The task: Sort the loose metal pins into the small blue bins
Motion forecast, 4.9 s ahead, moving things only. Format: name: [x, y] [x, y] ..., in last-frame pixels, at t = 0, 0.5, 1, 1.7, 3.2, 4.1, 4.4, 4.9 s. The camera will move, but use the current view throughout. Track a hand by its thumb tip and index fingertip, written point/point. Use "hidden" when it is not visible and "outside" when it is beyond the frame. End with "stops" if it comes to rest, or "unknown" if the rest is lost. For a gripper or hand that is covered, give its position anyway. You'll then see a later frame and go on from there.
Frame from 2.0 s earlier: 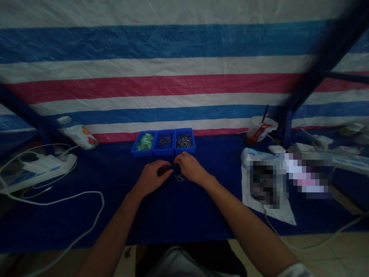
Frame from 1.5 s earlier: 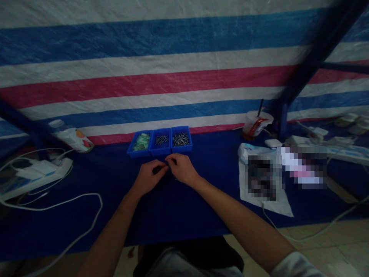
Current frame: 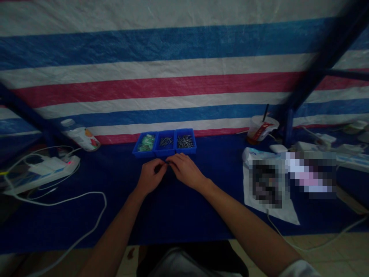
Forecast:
right hand: [171, 164]/[164, 161] [173, 153]/[176, 162] [185, 163]/[185, 160] [185, 166]/[184, 159] [175, 165]/[165, 163] [177, 148]/[178, 158] [173, 148]/[174, 157] [186, 166]/[185, 163]

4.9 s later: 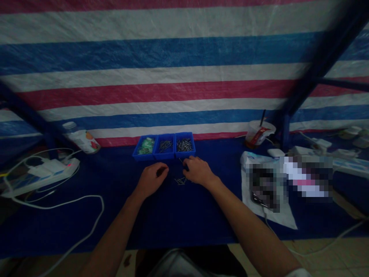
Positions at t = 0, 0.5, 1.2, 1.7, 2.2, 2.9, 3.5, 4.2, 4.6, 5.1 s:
thin metal pin: hidden hidden hidden hidden hidden [171, 168] [172, 152] hidden hidden hidden
left hand: [168, 169]/[169, 170] [170, 172]/[171, 171] [175, 179]/[176, 178] [173, 176]/[174, 178] [171, 169]/[172, 170] [170, 169]/[169, 168] [162, 164]/[164, 163] [169, 170]/[172, 169] stops
right hand: [185, 170]/[184, 166] [189, 171]/[187, 170] [186, 171]/[184, 173] [187, 173]/[183, 172] [174, 168]/[176, 172] [173, 167]/[172, 169] [175, 154]/[173, 159] [182, 169]/[182, 169] [182, 169]/[183, 169] [184, 170]/[184, 172]

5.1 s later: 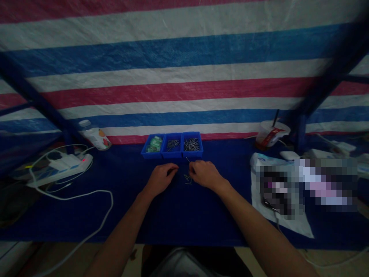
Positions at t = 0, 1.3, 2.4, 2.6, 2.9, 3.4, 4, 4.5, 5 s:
thin metal pin: hidden hidden hidden [152, 170] [157, 168] [167, 164] [178, 159] [180, 159] [165, 151]
thin metal pin: hidden hidden hidden hidden hidden hidden [180, 163] [179, 158] [179, 153]
left hand: [177, 169]/[180, 169] [177, 168]/[179, 168] [152, 183]/[151, 170] [154, 191]/[149, 176] [157, 168]/[156, 165] [167, 157]/[170, 154] [177, 158]/[179, 158] [181, 159]/[181, 166] [157, 148]/[165, 152]
right hand: [192, 170]/[192, 171] [188, 150]/[191, 162] [188, 163]/[188, 161] [187, 162]/[187, 161] [189, 161]/[190, 162] [190, 160]/[189, 162] [182, 161]/[180, 159] [182, 160]/[179, 157] [183, 153]/[181, 158]

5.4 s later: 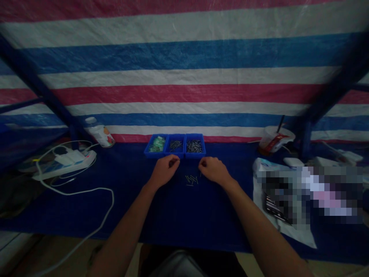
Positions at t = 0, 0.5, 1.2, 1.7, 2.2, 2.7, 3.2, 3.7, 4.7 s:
left hand: [179, 161]/[180, 161] [189, 186]/[197, 175] [191, 183]/[197, 175] [192, 182]/[199, 179] [187, 177]/[192, 177] [187, 177]/[190, 173] [186, 176]/[188, 175] [188, 173]/[189, 173] [186, 163]/[187, 165]
right hand: [201, 164]/[199, 166] [202, 175]/[201, 174] [200, 170]/[197, 169] [203, 172]/[199, 171] [193, 156]/[199, 165] [190, 167]/[190, 170] [194, 168]/[192, 170] [194, 167]/[187, 165] [188, 159]/[190, 165]

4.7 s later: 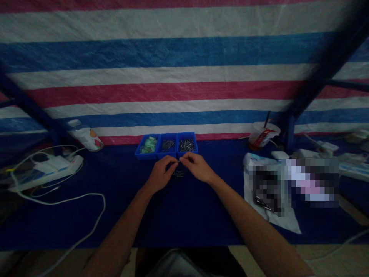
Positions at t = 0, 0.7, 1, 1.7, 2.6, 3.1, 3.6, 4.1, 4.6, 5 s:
thin metal pin: [179, 162] [163, 148] hidden hidden hidden hidden hidden hidden hidden hidden
left hand: [178, 163]/[179, 164] [157, 151]/[162, 150] [172, 164]/[174, 163] [175, 173]/[176, 173] [175, 173]/[176, 173] [176, 173]/[176, 173] [178, 167]/[180, 168] [176, 164]/[177, 163] [166, 154]/[167, 153] [164, 153]/[165, 154]
right hand: [180, 158]/[182, 164] [179, 154]/[178, 154] [181, 172]/[180, 170] [183, 171]/[180, 172] [184, 171]/[181, 173] [185, 172]/[180, 172] [183, 168]/[178, 168] [178, 162]/[180, 166] [179, 159]/[180, 164] [177, 161]/[181, 168]

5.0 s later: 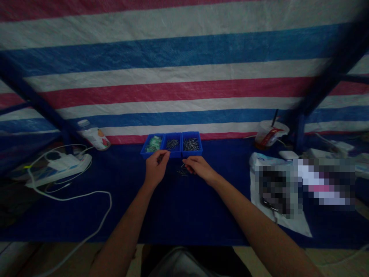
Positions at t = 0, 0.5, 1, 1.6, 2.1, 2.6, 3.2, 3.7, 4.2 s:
left hand: [168, 152]/[170, 153] [173, 159]/[174, 159] [180, 166]/[180, 166] [181, 168]/[182, 170] [183, 168]/[184, 168] [180, 161]/[181, 161] [165, 151]/[169, 152] [171, 163]/[174, 161] [181, 173]/[182, 167]
right hand: [182, 160]/[186, 167] [187, 167]/[186, 167] [188, 166]/[187, 167] [187, 167]/[185, 169] [189, 165]/[186, 166] [184, 159]/[180, 158] [185, 153]/[190, 165] [188, 171]/[186, 170] [187, 164]/[186, 166]

